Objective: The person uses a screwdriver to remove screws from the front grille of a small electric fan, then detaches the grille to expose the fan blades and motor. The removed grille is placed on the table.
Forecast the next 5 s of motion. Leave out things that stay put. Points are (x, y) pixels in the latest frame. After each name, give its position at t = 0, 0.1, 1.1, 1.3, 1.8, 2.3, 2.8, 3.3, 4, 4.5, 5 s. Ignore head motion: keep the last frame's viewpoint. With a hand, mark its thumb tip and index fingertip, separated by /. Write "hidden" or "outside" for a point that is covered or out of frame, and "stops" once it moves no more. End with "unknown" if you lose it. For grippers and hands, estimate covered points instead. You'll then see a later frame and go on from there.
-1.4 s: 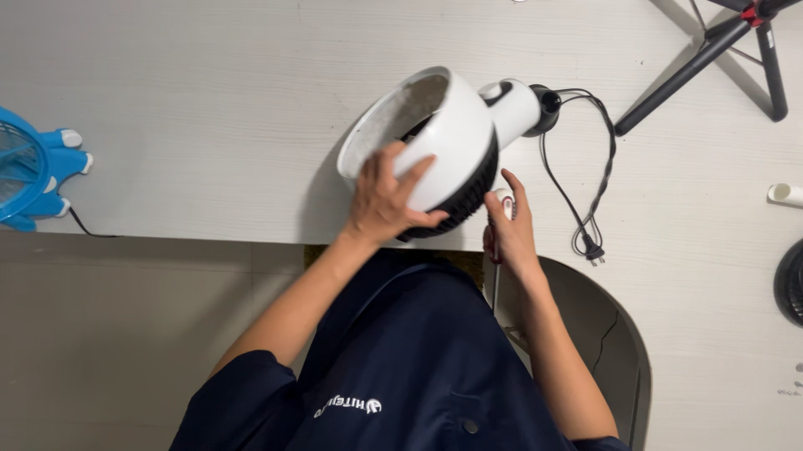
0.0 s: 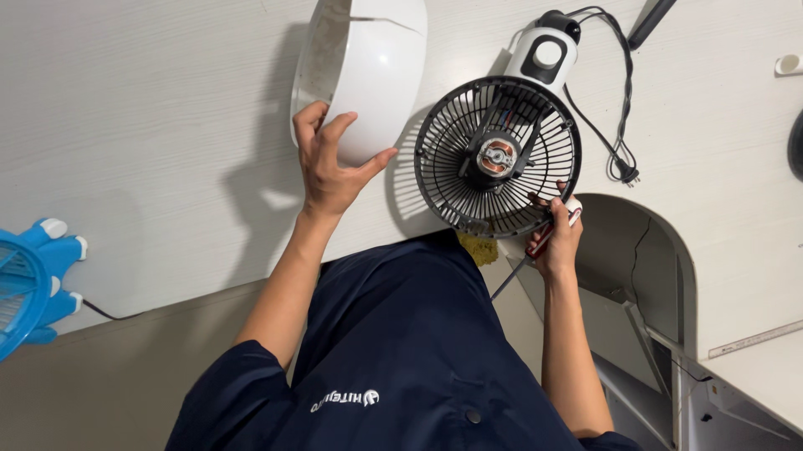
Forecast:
white ring-shaped fan housing: (360, 69) (360, 69) (325, 75) (332, 74) (308, 52) (371, 51) (632, 115) (668, 145) (704, 98) outside outside
fan body with black grille and motor: (502, 148) (500, 144) (486, 120) (487, 122) (465, 102) (472, 109) (474, 99) stops
red and white screwdriver: (540, 244) (537, 244) (516, 236) (513, 240) (492, 227) (528, 232) (670, 280) (757, 308) (756, 216) outside outside
left hand: (396, 154)/(354, 113) (393, 151)/(347, 112) (360, 155)/(292, 121) (366, 158)/(297, 120) (355, 166)/(270, 120) (437, 218)/(341, 184) (678, 281)/(690, 251) (705, 237)/(755, 256) (727, 155)/(765, 173) outside outside
right hand: (558, 200)/(561, 184) (555, 198)/(558, 183) (532, 185)/(537, 171) (524, 189)/(527, 179) (496, 178)/(503, 167) (529, 183)/(535, 164) (687, 236)/(672, 248) (797, 257)/(759, 271) (800, 162)/(775, 173) outside outside

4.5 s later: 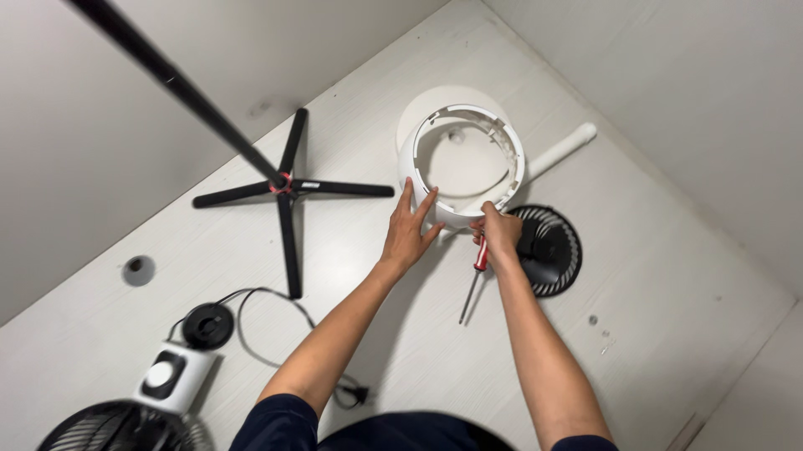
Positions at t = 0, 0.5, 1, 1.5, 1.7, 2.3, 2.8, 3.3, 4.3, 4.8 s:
white ring-shaped fan housing: (463, 165) (459, 146) (464, 135) (464, 135) (464, 135) hidden hidden hidden hidden hidden
fan body with black grille and motor: (125, 426) (125, 426) (125, 426) (125, 426) (125, 426) (125, 426) (125, 426) (131, 441) outside outside
red and white screwdriver: (479, 266) (477, 228) (438, 318) (317, 437) outside (238, 450) (223, 442) (236, 429) (291, 425) (251, 448)
left hand: (442, 227)/(437, 188) (438, 193)/(427, 154) (400, 375)/(399, 360) outside outside outside outside outside outside outside
right hand: (484, 206)/(479, 220) (478, 169)/(477, 185) (465, 252)/(458, 273) (320, 369)/(320, 382) outside/(252, 437) (233, 425)/(248, 395) (225, 416)/(237, 391) (242, 402)/(256, 378) (301, 404)/(311, 405) (274, 431)/(272, 438)

